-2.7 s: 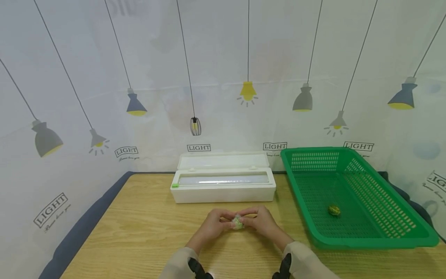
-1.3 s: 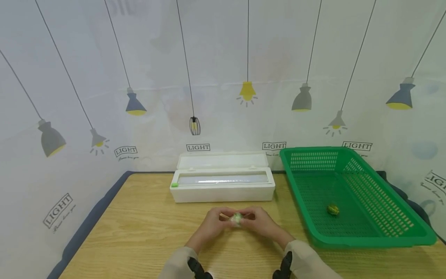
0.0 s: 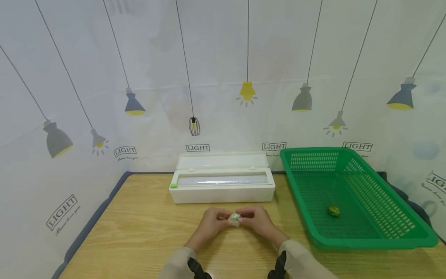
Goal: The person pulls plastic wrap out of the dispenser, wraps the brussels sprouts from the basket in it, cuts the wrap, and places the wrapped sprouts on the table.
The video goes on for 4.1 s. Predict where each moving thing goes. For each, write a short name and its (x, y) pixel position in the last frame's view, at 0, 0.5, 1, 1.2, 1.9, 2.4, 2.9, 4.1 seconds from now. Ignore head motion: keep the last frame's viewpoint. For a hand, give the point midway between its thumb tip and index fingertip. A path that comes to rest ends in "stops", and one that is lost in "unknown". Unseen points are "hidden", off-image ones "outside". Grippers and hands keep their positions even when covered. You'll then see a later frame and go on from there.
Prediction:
plastic-wrapped brussels sprout: (234, 219) (218, 218) (194, 219) (185, 219) (164, 220) (156, 217) stops
left hand: (234, 214) (220, 212) (196, 212) (187, 213) (167, 212) (158, 210) (158, 212) (158, 202)
right hand: (237, 211) (222, 210) (199, 211) (191, 212) (171, 214) (165, 211) (165, 213) (172, 208)

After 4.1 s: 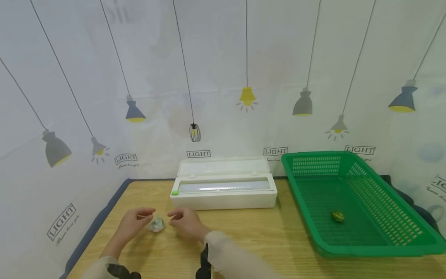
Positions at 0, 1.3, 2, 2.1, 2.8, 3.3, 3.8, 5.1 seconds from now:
left hand: (158, 209) (189, 187) (187, 187) (186, 187) (188, 188) (188, 189) (186, 183) (184, 173)
right hand: (173, 215) (242, 183) (258, 182) (260, 182) (262, 182) (261, 180) (262, 178) (262, 167)

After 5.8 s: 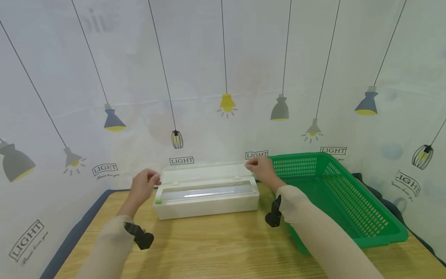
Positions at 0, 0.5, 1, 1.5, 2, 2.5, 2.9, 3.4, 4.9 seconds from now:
clear plastic wrap sheet: (205, 182) (204, 178) (203, 174) (203, 170) (203, 167) (202, 165) (201, 162) (201, 159) (202, 175)
left hand: (162, 173) (159, 166) (155, 157) (152, 149) (150, 143) (148, 139) (145, 135) (142, 129) (133, 166)
right hand: (246, 164) (246, 158) (247, 149) (248, 142) (250, 137) (251, 132) (253, 128) (254, 121) (263, 155)

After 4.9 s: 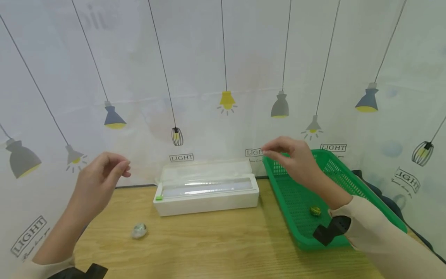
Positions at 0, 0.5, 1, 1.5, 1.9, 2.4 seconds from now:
clear plastic wrap sheet: (202, 172) (201, 185) (203, 199) (206, 213) (207, 223) (207, 231)
left hand: (133, 163) (130, 180) (132, 203) (141, 224) (148, 242) (154, 264)
right hand: (263, 152) (266, 173) (268, 194) (266, 213) (264, 227) (264, 251)

